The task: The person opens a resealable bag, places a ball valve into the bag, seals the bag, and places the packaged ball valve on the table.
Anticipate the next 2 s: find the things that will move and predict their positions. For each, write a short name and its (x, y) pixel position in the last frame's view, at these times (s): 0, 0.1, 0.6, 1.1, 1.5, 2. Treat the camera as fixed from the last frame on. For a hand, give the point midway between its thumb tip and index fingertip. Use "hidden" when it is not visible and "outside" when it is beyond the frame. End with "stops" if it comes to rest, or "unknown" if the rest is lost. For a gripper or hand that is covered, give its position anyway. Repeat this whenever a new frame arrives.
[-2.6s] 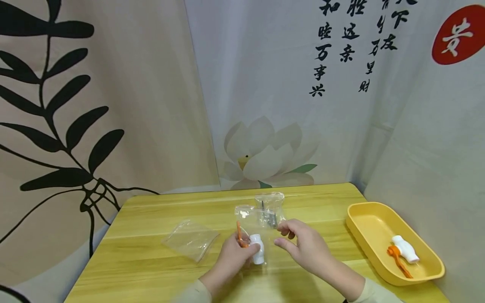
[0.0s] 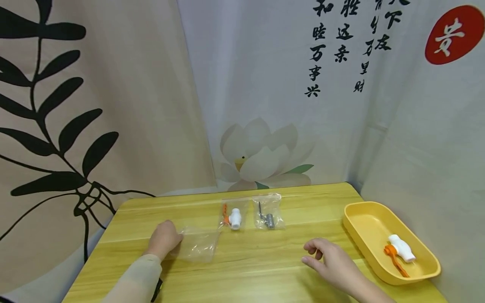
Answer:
clear resealable bag: (196, 245) (199, 243) (215, 252) (207, 258) (199, 252) (248, 262)
left hand: (174, 238) (177, 245) (220, 228) (220, 235) (220, 242) (247, 253)
right hand: (297, 255) (297, 255) (293, 257) (287, 264) (279, 268) (250, 261)

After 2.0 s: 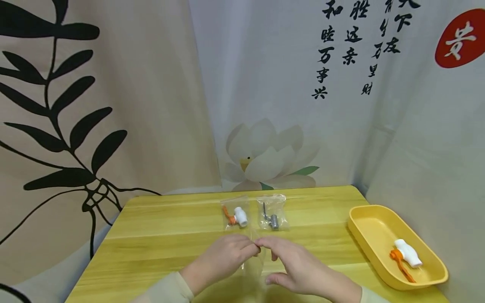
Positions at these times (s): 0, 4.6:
left hand: (252, 253) (243, 258)

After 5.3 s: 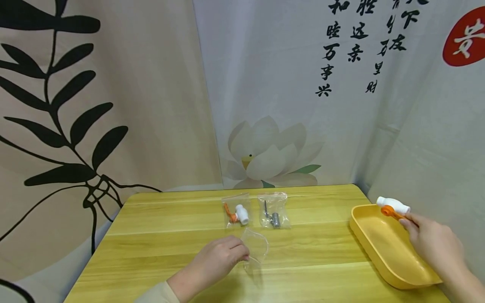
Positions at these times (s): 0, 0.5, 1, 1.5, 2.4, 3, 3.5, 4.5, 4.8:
clear resealable bag: (255, 254) (256, 254) (256, 254) (259, 253) (263, 260) (263, 261) (261, 261) (265, 252) (264, 250)
white ball valve with orange handle: (393, 208) (364, 189) (312, 192) (274, 221) (266, 241) (265, 249) (262, 262) (266, 256) (264, 254)
left hand: (245, 257) (247, 257) (247, 256) (250, 254) (257, 255) (259, 248) (257, 249) (246, 241) (246, 234)
right hand: (397, 218) (370, 204) (323, 209) (286, 232) (275, 249) (267, 251) (264, 249) (274, 237) (273, 234)

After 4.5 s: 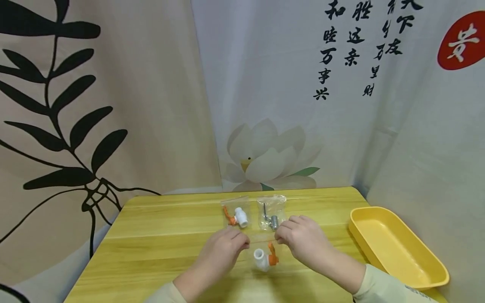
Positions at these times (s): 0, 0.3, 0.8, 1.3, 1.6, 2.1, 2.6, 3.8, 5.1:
left hand: (245, 244) (244, 237) (240, 238) (237, 236) (235, 240) (236, 242) (241, 244) (246, 248) (246, 248)
right hand: (272, 239) (271, 237) (269, 240) (267, 242) (266, 239) (269, 240) (265, 242) (262, 247) (259, 250)

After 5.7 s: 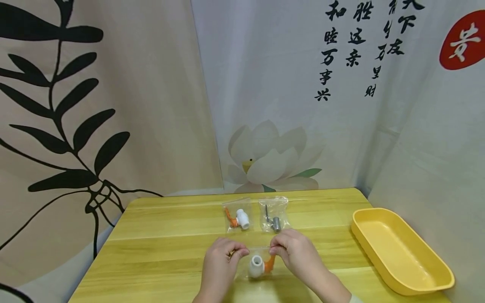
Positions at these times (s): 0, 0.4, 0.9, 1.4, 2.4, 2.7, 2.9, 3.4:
clear resealable bag: (258, 264) (258, 269) (258, 270) (258, 272) (259, 259) (240, 240) (216, 224) (201, 213)
white ball valve with orange handle: (260, 266) (260, 269) (261, 271) (260, 278) (261, 266) (240, 249) (218, 233) (204, 221)
left hand: (243, 250) (249, 256) (251, 259) (258, 262) (255, 268) (231, 250) (210, 233) (199, 221)
right hand: (265, 250) (253, 258) (252, 260) (253, 255) (257, 242) (267, 241) (279, 248) (298, 258)

